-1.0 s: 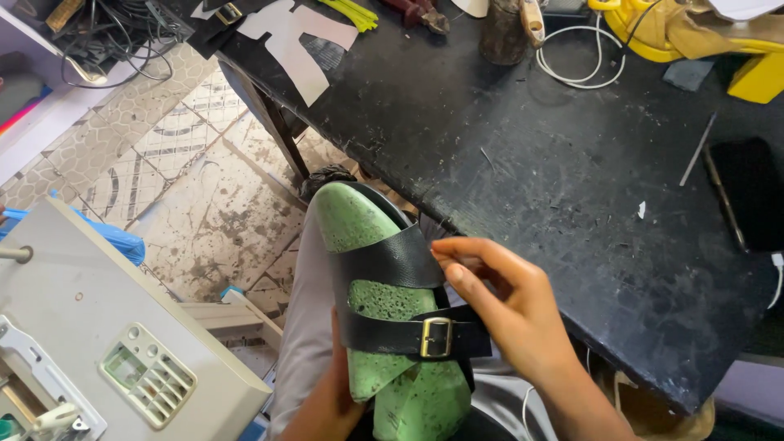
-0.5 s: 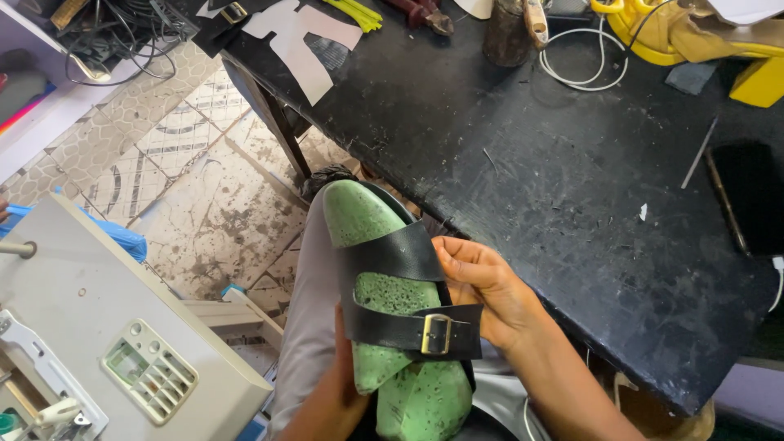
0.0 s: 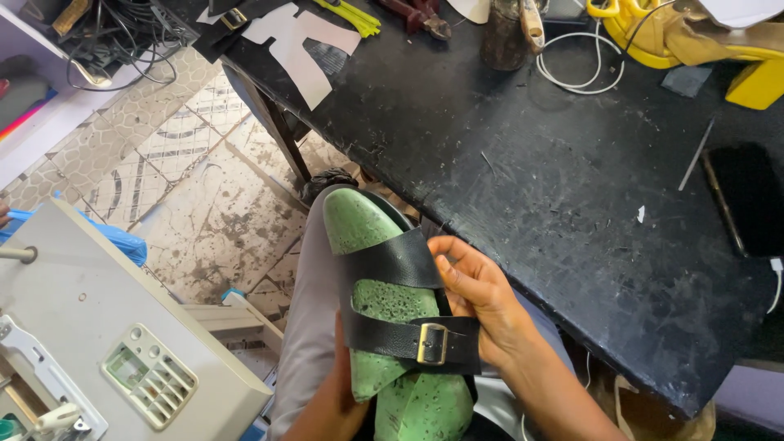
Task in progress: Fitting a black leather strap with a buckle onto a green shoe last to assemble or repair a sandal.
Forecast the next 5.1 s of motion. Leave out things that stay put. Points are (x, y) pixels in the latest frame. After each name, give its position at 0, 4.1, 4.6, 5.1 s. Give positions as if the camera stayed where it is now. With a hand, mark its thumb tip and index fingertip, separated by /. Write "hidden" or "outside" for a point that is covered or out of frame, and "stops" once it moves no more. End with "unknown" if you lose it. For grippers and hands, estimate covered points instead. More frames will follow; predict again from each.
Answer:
right hand: (441, 259)/(427, 257) (431, 259)/(443, 257) (435, 258)/(449, 253) (443, 243)/(449, 243)

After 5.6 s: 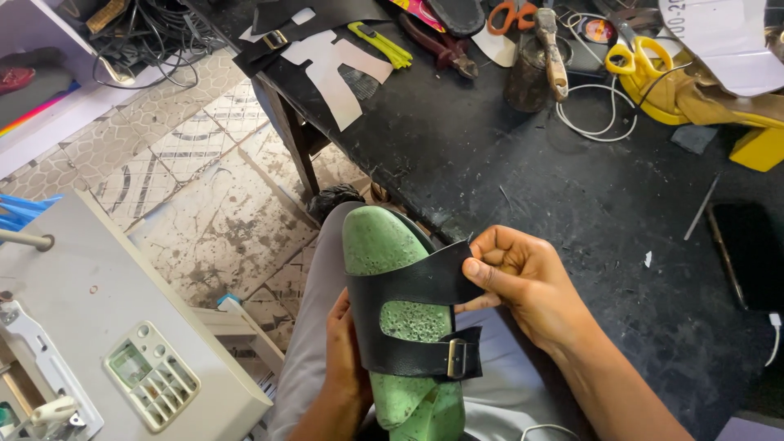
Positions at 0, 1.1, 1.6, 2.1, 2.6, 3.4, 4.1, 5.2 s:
green shoe last with black sole: (407, 318) (410, 316) (415, 311) (414, 311) (417, 308) (416, 279) (419, 273) (417, 271)
black leather strap with buckle: (402, 300) (404, 312) (410, 312) (412, 321) (412, 300) (413, 304) stops
left hand: (378, 319)/(392, 298) (341, 299)/(355, 295) (344, 296)/(354, 298) (352, 294)/(366, 304) (347, 287)/(358, 282) (343, 283)/(356, 271) stops
right hand: (468, 262)/(469, 261) (481, 259)/(476, 258) (487, 258)/(482, 255) (482, 265)/(477, 264) (501, 251)/(493, 254) (516, 263)/(512, 261) (504, 250)/(497, 247) (506, 248)/(487, 249)

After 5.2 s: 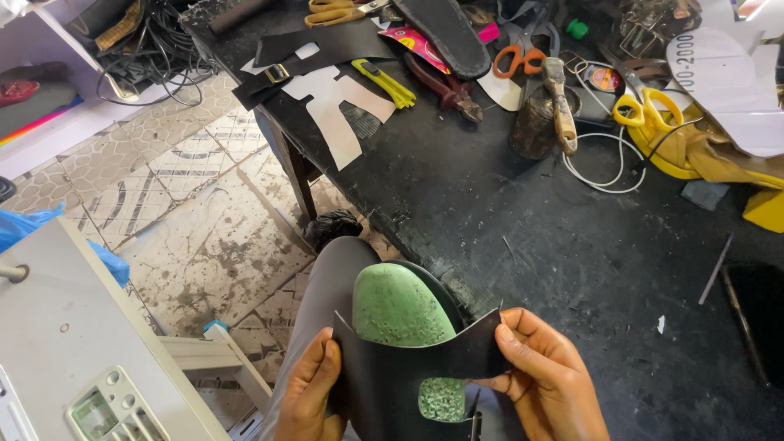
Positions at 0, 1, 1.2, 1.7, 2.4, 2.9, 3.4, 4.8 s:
green shoe last with black sole: (409, 341) (418, 328) (421, 327) (418, 331) (418, 340) (413, 345) (439, 335) (467, 337)
black leather strap with buckle: (408, 382) (415, 374) (418, 372) (413, 375) (412, 388) (410, 390) (418, 390) (440, 389)
left hand: (329, 349)/(343, 330) (339, 351)/(345, 331) (333, 345)/(344, 330) (335, 343)/(347, 328) (337, 346)/(348, 327) (332, 351)/(345, 330) (344, 355)/(352, 338) (350, 354)/(351, 385)
right hand: (505, 327)/(485, 325) (506, 328)/(496, 327) (513, 324)/(500, 321) (507, 326)/(490, 327) (503, 332)/(489, 332) (504, 342)/(494, 333) (504, 341)/(487, 334) (527, 366)/(506, 337)

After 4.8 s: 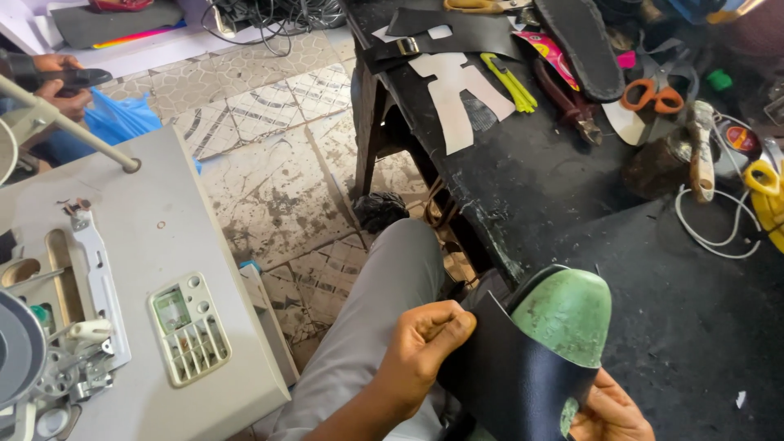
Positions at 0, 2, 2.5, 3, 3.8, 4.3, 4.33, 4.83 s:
green shoe last with black sole: (554, 339) (564, 358) (566, 356) (561, 344) (489, 346) (485, 347) (484, 348) (475, 355)
black leather strap with buckle: (514, 380) (509, 394) (509, 393) (515, 387) (488, 380) (490, 383) (490, 384) (486, 400)
left hand: (468, 317)/(461, 346) (471, 335)/(453, 368) (476, 336)/(462, 367) (476, 332)/(463, 358) (441, 310)/(459, 312) (437, 314)/(460, 309) (436, 312)/(459, 309) (430, 317)/(451, 312)

